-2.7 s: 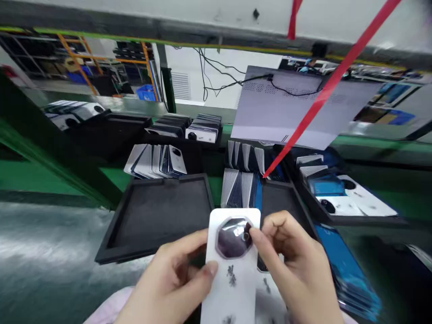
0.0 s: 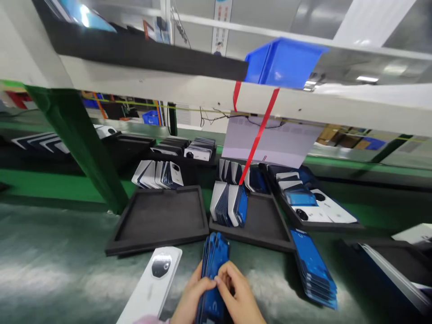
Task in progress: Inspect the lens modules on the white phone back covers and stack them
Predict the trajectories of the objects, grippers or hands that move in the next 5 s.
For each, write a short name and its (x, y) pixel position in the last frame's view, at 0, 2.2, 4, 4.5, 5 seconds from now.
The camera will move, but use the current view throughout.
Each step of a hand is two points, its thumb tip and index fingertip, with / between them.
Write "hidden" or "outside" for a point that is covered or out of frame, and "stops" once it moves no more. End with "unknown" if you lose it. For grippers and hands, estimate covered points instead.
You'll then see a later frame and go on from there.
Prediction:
stack of white phone back covers with blue inner film: (214, 277) (215, 268) (233, 317) (244, 322) outside
left hand: (218, 280)/(218, 264) (214, 264)/(221, 264) (234, 283)/(236, 277) unknown
right hand: (216, 275)/(220, 285) (279, 269)/(277, 262) (245, 305)/(237, 291) (238, 306)/(234, 284) outside/(240, 287)

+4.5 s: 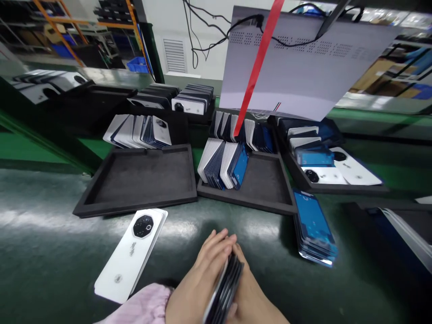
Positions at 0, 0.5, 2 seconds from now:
stack of white phone back covers with blue inner film: (224, 290) (236, 297) (229, 248)
right hand: (219, 274)/(219, 250) (216, 295)/(226, 251) unknown

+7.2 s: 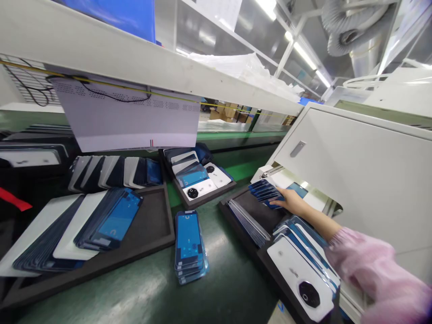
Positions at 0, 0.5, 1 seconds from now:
small bunch of blue-filmed phone back covers: (266, 193) (197, 233) hidden

